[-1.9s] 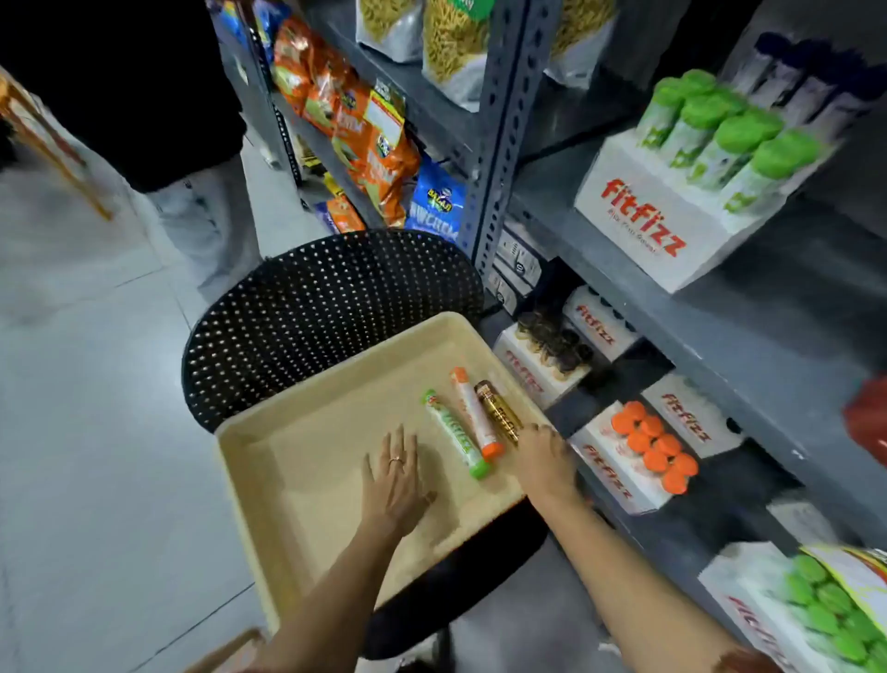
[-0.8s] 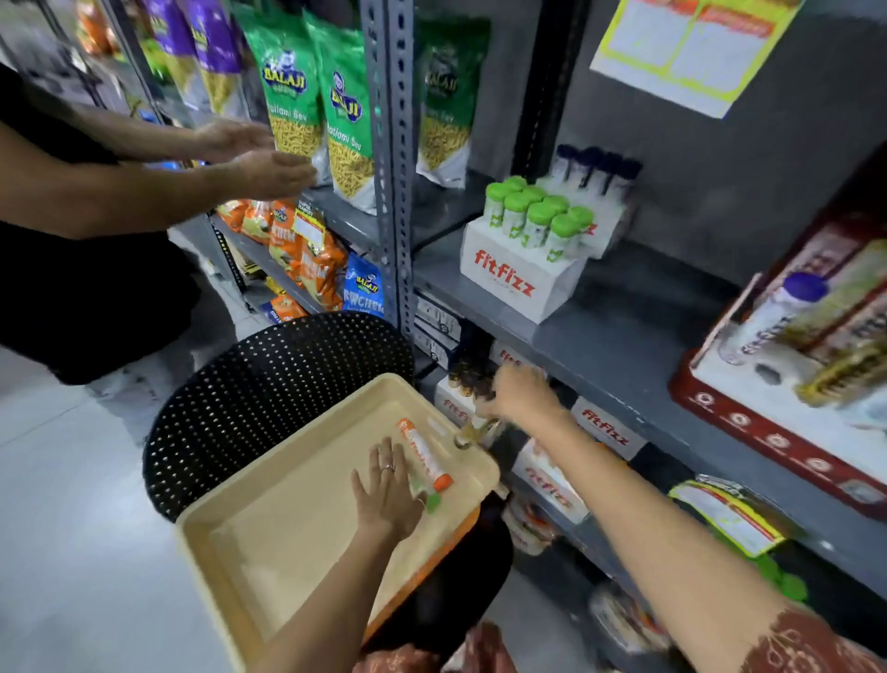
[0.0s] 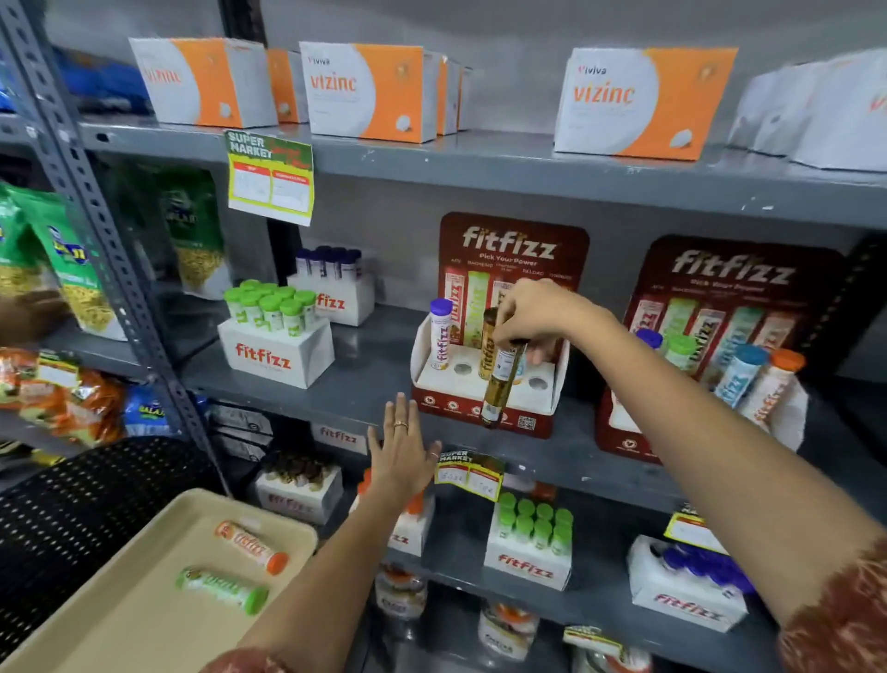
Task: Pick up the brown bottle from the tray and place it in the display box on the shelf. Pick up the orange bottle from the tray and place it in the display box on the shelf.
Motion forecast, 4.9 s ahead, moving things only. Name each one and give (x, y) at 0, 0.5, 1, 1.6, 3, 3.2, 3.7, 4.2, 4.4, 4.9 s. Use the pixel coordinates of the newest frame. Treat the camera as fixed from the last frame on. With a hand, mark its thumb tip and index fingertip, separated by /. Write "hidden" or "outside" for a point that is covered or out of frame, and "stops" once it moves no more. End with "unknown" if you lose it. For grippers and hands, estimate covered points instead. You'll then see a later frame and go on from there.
brown fitfizz tube bottle: (502, 380) (563, 347) (685, 360) (705, 373) (677, 380) stops
orange-capped fitfizz tube bottle: (251, 547) (251, 547) (251, 547) (251, 547) (251, 547) (251, 547) (251, 547) (242, 534) (245, 514) (342, 394)
left hand: (438, 435)/(408, 396) (526, 430)/(491, 402) (612, 477)/(591, 436) (617, 467)/(592, 428) (323, 565)/(313, 558) (247, 610)/(233, 601) (227, 637)/(182, 628) (227, 650)/(182, 629) (221, 623)/(181, 604) (313, 463)/(286, 433)
right hand: (502, 345)/(503, 346) (567, 328)/(566, 313) (705, 350)/(682, 315) (740, 348)/(705, 314) (366, 445)/(355, 448) (298, 500)/(291, 507) (266, 550)/(274, 541) (250, 547)/(269, 528) (235, 506)/(259, 494) (316, 361)/(342, 359)

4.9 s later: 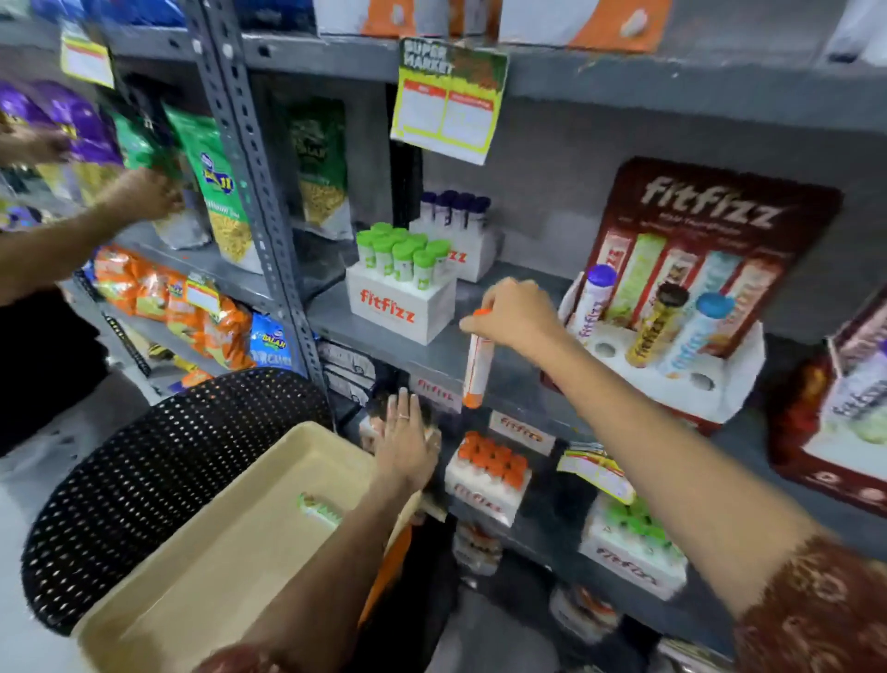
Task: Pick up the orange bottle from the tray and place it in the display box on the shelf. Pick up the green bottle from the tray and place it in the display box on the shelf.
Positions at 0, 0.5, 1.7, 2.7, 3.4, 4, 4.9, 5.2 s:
orange-capped fitfizz tube bottle: (478, 362) (633, 317) (695, 324) (723, 354) stops
green fitfizz tube bottle: (324, 512) (324, 512) (324, 512) (324, 512) (324, 512) (325, 512) (382, 421) (487, 357)
left hand: (434, 426)/(408, 390) (561, 389)/(523, 346) (565, 396)/(530, 355) (560, 393)/(528, 354) (341, 520)/(328, 513) (317, 562)/(282, 541) (363, 501)/(341, 465) (445, 408)/(427, 372)
right hand: (459, 323)/(482, 323) (639, 269)/(664, 282) (718, 293)/(717, 249) (728, 323)/(717, 277) (402, 421)/(390, 416) (344, 541)/(355, 516) (383, 407)/(406, 401) (473, 336)/(494, 326)

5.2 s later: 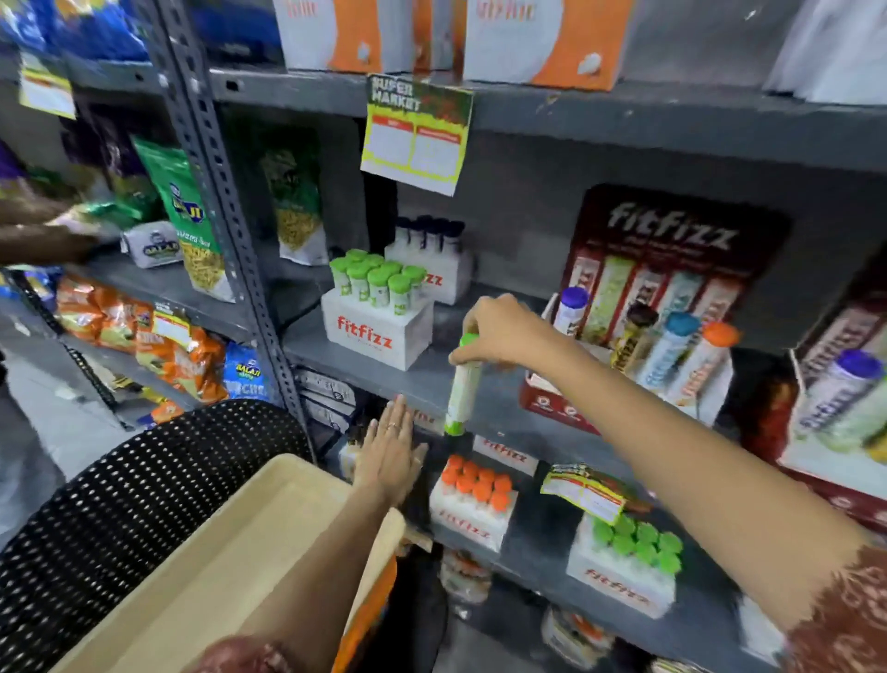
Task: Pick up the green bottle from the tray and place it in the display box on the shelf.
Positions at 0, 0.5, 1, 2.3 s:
green fitfizz tube bottle: (464, 384) (616, 326) (628, 309) (598, 325)
left hand: (425, 435)/(406, 399) (524, 390)/(502, 355) (523, 395)/(497, 367) (519, 394)/(498, 365)
right hand: (450, 363)/(471, 352) (585, 294)/(617, 301) (618, 297)/(614, 288) (625, 312)/(591, 296)

